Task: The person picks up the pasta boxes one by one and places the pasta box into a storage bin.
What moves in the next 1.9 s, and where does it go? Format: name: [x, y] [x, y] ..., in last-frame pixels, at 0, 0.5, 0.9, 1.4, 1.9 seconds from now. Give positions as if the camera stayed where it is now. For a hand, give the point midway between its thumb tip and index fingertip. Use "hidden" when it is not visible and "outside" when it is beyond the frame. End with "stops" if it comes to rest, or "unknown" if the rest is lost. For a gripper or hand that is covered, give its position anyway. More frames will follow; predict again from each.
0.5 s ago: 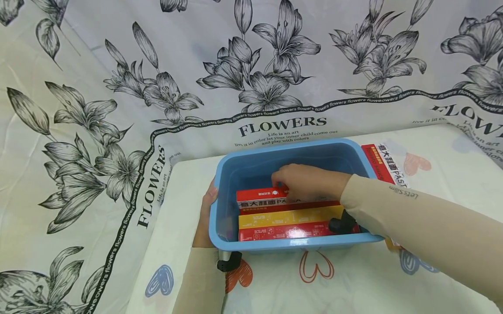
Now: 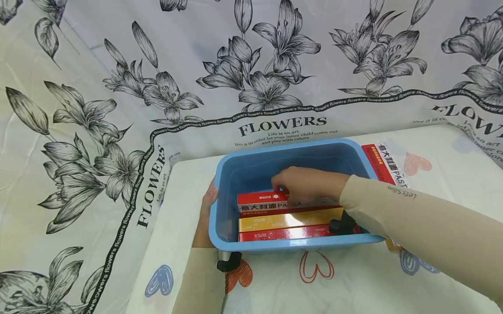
right hand: [275, 203] [276, 204] [277, 205] [271, 199] [269, 192]

